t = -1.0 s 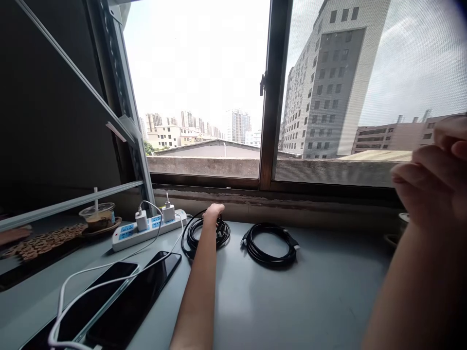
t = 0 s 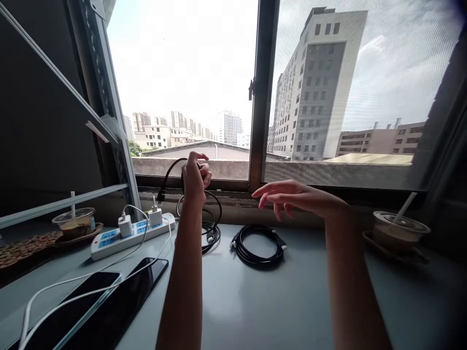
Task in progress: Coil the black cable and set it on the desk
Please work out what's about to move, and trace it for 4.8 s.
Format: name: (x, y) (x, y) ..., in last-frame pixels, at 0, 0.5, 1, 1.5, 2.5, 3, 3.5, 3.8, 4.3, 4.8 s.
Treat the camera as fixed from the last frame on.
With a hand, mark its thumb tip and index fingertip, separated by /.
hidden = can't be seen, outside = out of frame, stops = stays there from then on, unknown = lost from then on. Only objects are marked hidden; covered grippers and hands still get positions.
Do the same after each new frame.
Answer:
black HDMI cable: (199, 193) (198, 185) (199, 164) (248, 184) (216, 199) (223, 175) (244, 184) (231, 185) (223, 187) (236, 195)
left hand: (201, 155)/(205, 161) (193, 141)/(200, 158) (173, 135)/(184, 148) (205, 144)/(207, 148) (225, 147)/(227, 138) (189, 136)/(194, 134) (163, 131)/(184, 155) (146, 113)/(182, 158) (171, 106)/(204, 164) (211, 109)/(224, 176)
right hand: (266, 201)/(256, 201) (213, 224)/(213, 213) (240, 170)/(233, 160) (299, 150)/(291, 142) (258, 186)/(260, 198) (287, 162)/(286, 157) (330, 158)/(334, 148) (294, 165)/(285, 149) (248, 175)/(241, 162) (243, 176)/(239, 176)

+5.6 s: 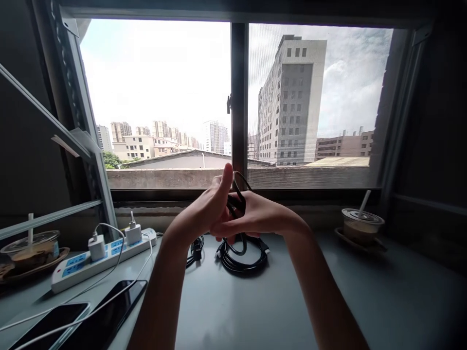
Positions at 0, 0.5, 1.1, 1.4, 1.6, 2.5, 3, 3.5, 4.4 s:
black HDMI cable: (235, 206) (245, 218) (245, 223) (249, 207) (250, 199) (241, 180) (244, 179) (239, 172) (234, 182)
left hand: (231, 172)/(243, 191) (251, 187)/(233, 165) (244, 206)/(251, 181) (238, 188)/(240, 197) (237, 181)/(234, 197) (222, 171)/(208, 190) (222, 174)/(209, 196) (222, 169)/(206, 190) (218, 172)/(208, 186)
right hand: (215, 237)/(222, 232) (244, 201)/(246, 202) (243, 205)/(247, 211) (248, 192)/(241, 187) (252, 183)/(246, 177) (255, 167)/(247, 167) (258, 182)/(253, 191) (252, 169)/(251, 192) (240, 188)/(236, 199)

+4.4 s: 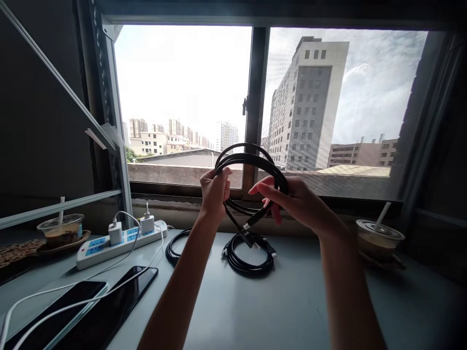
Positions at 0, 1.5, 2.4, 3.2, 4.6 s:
black HDMI cable: (250, 182) (250, 196) (252, 244) (255, 248) (254, 253)
left hand: (234, 171)/(224, 183) (247, 176)/(239, 179) (238, 237)/(238, 235) (261, 239)/(263, 234) (265, 236)/(266, 233)
right hand: (257, 187)/(250, 198) (266, 172)/(264, 180) (263, 238)/(255, 230) (265, 232)/(264, 233) (256, 230)/(256, 235)

